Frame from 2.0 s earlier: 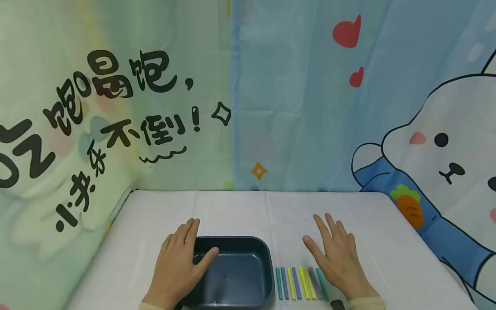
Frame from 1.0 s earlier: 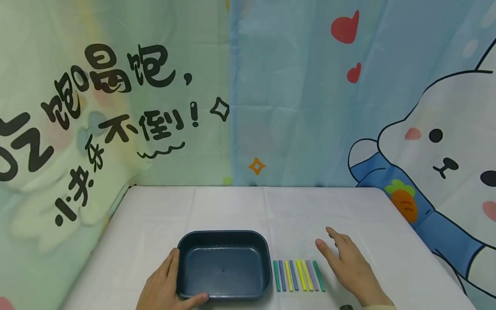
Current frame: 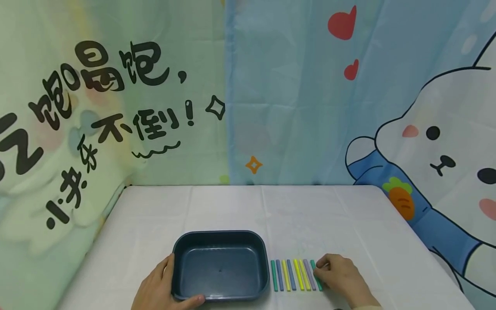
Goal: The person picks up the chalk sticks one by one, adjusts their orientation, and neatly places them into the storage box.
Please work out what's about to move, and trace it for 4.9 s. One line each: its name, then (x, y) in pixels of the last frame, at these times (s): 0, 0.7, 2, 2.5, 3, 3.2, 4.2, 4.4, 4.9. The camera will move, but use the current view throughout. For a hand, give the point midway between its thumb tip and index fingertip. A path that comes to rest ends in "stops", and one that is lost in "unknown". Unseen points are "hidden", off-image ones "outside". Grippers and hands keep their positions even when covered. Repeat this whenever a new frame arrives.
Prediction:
green chalk stick: (316, 275) (316, 273) (255, 244) (227, 249) (212, 255) (204, 256) (198, 272) stops
right hand: (328, 263) (327, 263) (271, 232) (245, 236) (231, 242) (224, 246) (219, 260) stops

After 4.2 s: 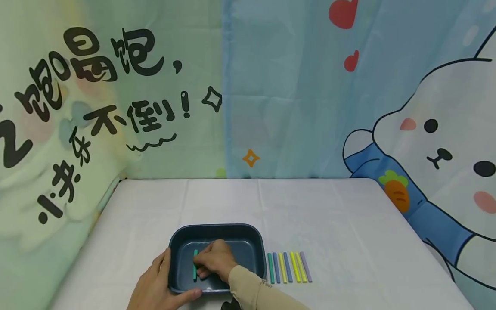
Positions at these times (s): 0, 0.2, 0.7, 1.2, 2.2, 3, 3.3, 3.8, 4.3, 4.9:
right hand: (216, 254) (216, 255) (217, 254) (221, 245) (257, 235) (292, 227) (305, 234) (316, 243) (316, 248) (315, 250)

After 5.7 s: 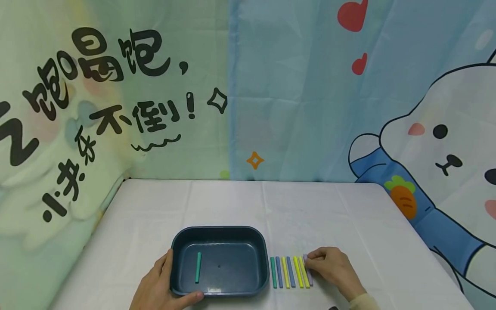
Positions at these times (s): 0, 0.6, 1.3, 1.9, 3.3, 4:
purple chalk stick: (308, 270) (300, 261) (282, 249) (265, 247) (211, 250) (202, 258)
right hand: (319, 253) (312, 244) (297, 233) (281, 232) (231, 236) (222, 243)

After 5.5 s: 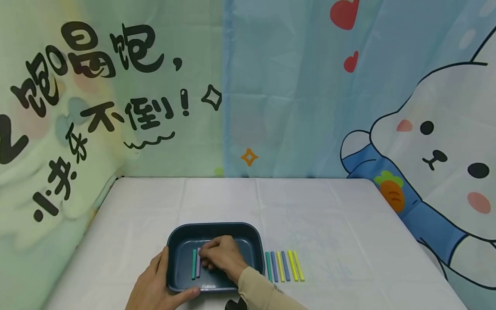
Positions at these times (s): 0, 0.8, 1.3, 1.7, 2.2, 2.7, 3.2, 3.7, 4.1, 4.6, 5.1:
right hand: (220, 246) (237, 237) (254, 238) (266, 233) (282, 228) (294, 230) (301, 234) (310, 242) (312, 248) (310, 251) (311, 252)

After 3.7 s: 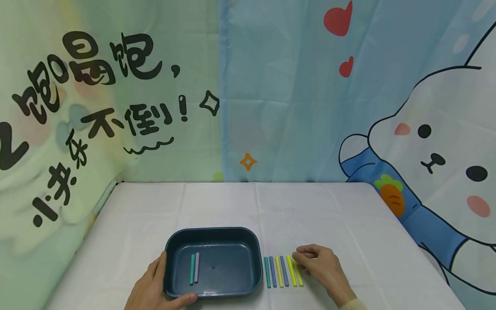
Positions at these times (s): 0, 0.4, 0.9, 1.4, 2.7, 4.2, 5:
yellow chalk stick: (298, 271) (298, 271) (298, 271) (298, 271) (294, 263) (256, 253) (234, 247)
right hand: (308, 246) (310, 252) (309, 255) (310, 257) (308, 248) (272, 236) (253, 231)

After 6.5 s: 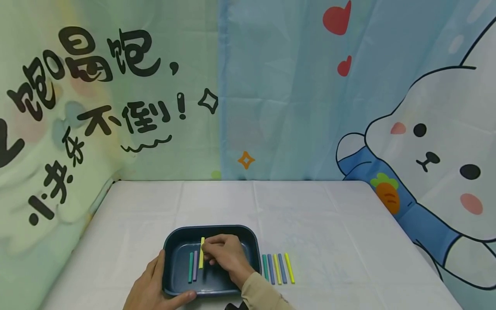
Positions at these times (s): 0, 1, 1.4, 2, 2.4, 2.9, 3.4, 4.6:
yellow chalk stick: (201, 252) (200, 263) stops
right hand: (222, 239) (221, 250) (221, 252) (220, 250) (222, 247) (230, 243) (243, 237) (281, 237)

